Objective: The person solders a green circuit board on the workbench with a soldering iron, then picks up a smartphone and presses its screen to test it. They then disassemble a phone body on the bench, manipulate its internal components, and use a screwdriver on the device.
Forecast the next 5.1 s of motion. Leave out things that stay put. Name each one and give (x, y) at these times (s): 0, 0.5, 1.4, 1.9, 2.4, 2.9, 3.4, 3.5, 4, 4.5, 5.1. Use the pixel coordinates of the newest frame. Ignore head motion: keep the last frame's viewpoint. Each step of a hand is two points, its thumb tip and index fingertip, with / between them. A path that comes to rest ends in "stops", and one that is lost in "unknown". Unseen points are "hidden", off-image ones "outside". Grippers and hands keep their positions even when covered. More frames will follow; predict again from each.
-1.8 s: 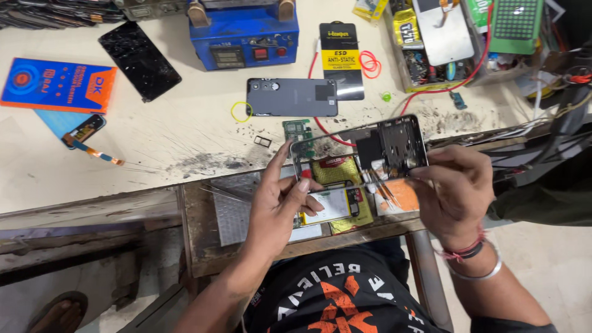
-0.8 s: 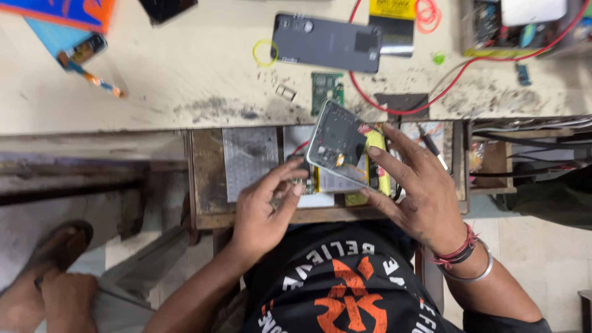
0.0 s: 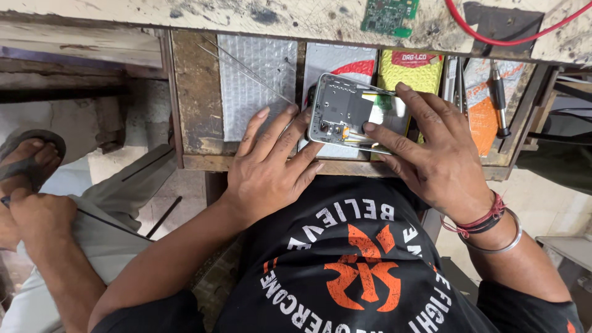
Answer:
phone mid-frame with silver rim: (363, 117) (357, 121) (367, 108) (373, 99) (376, 98) (379, 96) (378, 95) (378, 94) (379, 87) (372, 90) (367, 94)
left hand: (320, 165)/(319, 139) (321, 170)/(318, 144) (332, 169)/(337, 134) (328, 164)/(338, 132) (328, 161)/(337, 131) (329, 161)/(339, 129) (331, 162)/(337, 125) (332, 161)/(337, 123) (334, 149)/(337, 118) (327, 155)/(329, 122) (306, 151)/(306, 118)
right hand: (385, 159)/(370, 129) (379, 161)/(362, 127) (386, 152)/(384, 110) (356, 160)/(353, 135) (349, 160)/(349, 129) (350, 160)/(352, 129) (348, 157)/(350, 124) (347, 158)/(350, 124) (346, 152)/(351, 116) (337, 153)/(337, 115) (336, 157)/(337, 120)

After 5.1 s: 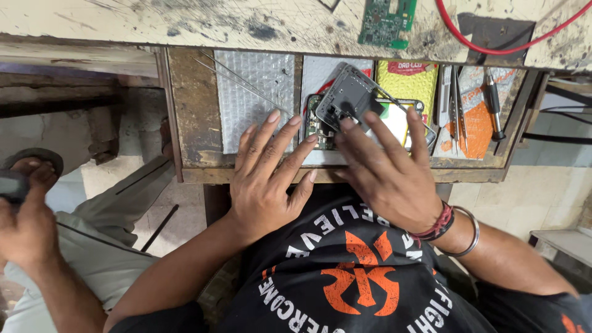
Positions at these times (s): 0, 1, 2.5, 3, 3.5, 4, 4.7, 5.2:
phone mid-frame with silver rim: (372, 111) (367, 121) (373, 130) (356, 125) (353, 127) (367, 106) stops
smartphone body with exposed battery: (365, 123) (366, 122) (367, 128) (349, 127) (344, 128) (354, 111) stops
bubble wrap sheet: (255, 97) (259, 96) (236, 99) stops
long thin metal tweezers: (243, 82) (243, 97) (212, 103) stops
left hand: (314, 170)/(313, 136) (270, 110)/(271, 87) (330, 153)/(347, 106) (320, 153)/(338, 109) (318, 153)/(341, 125) (338, 125)/(345, 104) (322, 118)/(340, 98) (311, 106)/(334, 96)
right hand: (342, 173)/(343, 137) (393, 157)/(402, 92) (395, 161)/(397, 124) (385, 157)/(380, 120) (386, 157)/(378, 122) (405, 149)/(393, 108) (410, 136)/(397, 98) (408, 134)/(403, 86)

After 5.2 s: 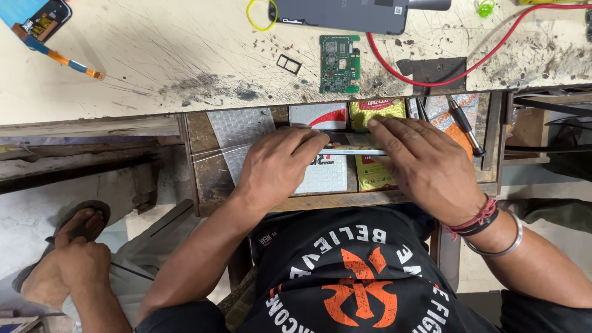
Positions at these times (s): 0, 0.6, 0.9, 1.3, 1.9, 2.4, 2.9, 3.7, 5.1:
phone mid-frame with silver rim: (348, 143) (339, 141) (336, 145) (328, 145) (346, 164) (365, 177) (376, 196) (414, 182) (371, 176)
smartphone body with exposed battery: (350, 143) (339, 141) (336, 145) (328, 145) (346, 166) (365, 178) (376, 196) (414, 182) (371, 176)
left hand: (305, 146)/(322, 136) (310, 146)/(323, 128) (311, 148)/(327, 138) (306, 149)/(321, 133) (337, 178)/(339, 157) (352, 190)/(356, 168) (359, 197)/(372, 182) (378, 198)/(373, 169) (348, 189)/(361, 171)
right hand: (389, 160)/(373, 122) (388, 160)/(357, 124) (359, 166)/(347, 131) (359, 164)/(342, 141) (366, 169)/(370, 153) (374, 183)/(377, 162) (391, 195)/(393, 182) (461, 184)/(465, 169) (388, 184)/(386, 170)

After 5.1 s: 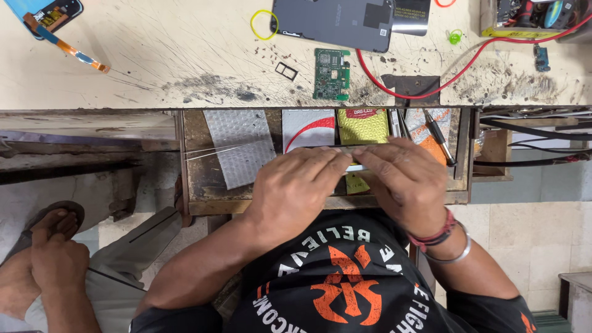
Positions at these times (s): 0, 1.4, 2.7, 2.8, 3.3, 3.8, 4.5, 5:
phone mid-frame with silver rim: (352, 160) (387, 165) (355, 149) (344, 151) (321, 142) (326, 147) (349, 166) (337, 166)
smartphone body with exposed battery: (352, 160) (387, 165) (355, 149) (344, 151) (321, 142) (326, 147) (349, 166) (337, 170)
left hand: (331, 172)/(343, 154) (342, 179)/(360, 155) (310, 165)/(338, 114) (290, 151)/(350, 122) (275, 119)/(344, 115) (282, 124)/(346, 113) (348, 158)/(371, 136) (328, 176)/(337, 146)
right hand: (366, 170)/(364, 154) (398, 170)/(422, 146) (379, 160)/(376, 143) (369, 163)/(363, 145) (355, 166)/(337, 145) (351, 174)/(346, 136) (358, 194)/(347, 169) (356, 187)/(355, 178)

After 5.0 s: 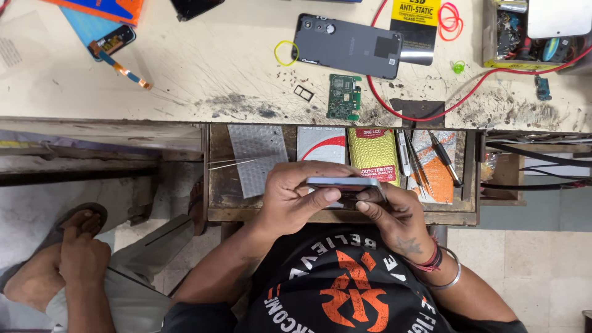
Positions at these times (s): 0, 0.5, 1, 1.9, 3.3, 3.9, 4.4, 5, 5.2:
phone mid-frame with silver rim: (344, 186) (358, 183) (347, 158) (343, 155) (341, 159) (347, 158) (343, 154) stops
smartphone body with exposed battery: (344, 190) (360, 181) (350, 158) (347, 155) (342, 159) (349, 158) (345, 154) stops
black and silver screwdriver: (443, 156) (443, 156) (443, 156) (443, 156) (443, 156) (443, 156) (443, 156) (443, 156) (432, 152)
left hand: (335, 194)/(345, 168) (323, 183)/(328, 175) (313, 165)/(320, 144) (321, 164)/(318, 127) (320, 169)/(321, 139) (320, 169)/(320, 138) (344, 174)/(348, 165) (283, 152)/(272, 159) (262, 146)/(270, 138)
right hand: (361, 206)/(361, 198) (404, 186)/(389, 168) (369, 163)/(361, 144) (358, 140)/(356, 127) (346, 141)/(346, 135) (369, 145)/(367, 151) (349, 172)/(351, 173) (419, 150)/(428, 144) (427, 145)/(437, 141)

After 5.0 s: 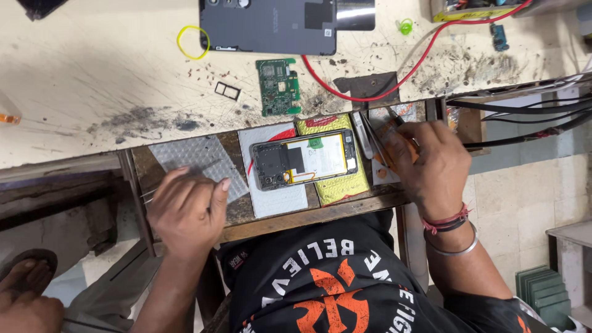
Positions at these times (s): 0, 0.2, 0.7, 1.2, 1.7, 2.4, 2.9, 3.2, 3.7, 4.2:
black and silver screwdriver: (400, 124) (402, 127) (413, 146) (416, 174) (412, 183) (368, 91) (267, 23) (268, 29) (275, 50) (273, 67)
left hand: (230, 177)/(218, 188) (201, 175)/(208, 164) (209, 180)/(216, 163) (208, 122)/(246, 85) (234, 192)/(244, 177) (179, 118)/(172, 101) (198, 87)/(182, 66) (206, 92)/(188, 71) (221, 98)/(199, 80) (222, 101)/(212, 92)
right hand: (392, 141)/(402, 133) (401, 132)/(411, 126) (428, 162)/(419, 157) (452, 197)/(418, 175) (429, 190)/(405, 177) (371, 95)/(365, 86) (262, 32)/outside (261, 37)/outside (268, 59)/(297, 22) (268, 78)/(294, 43)

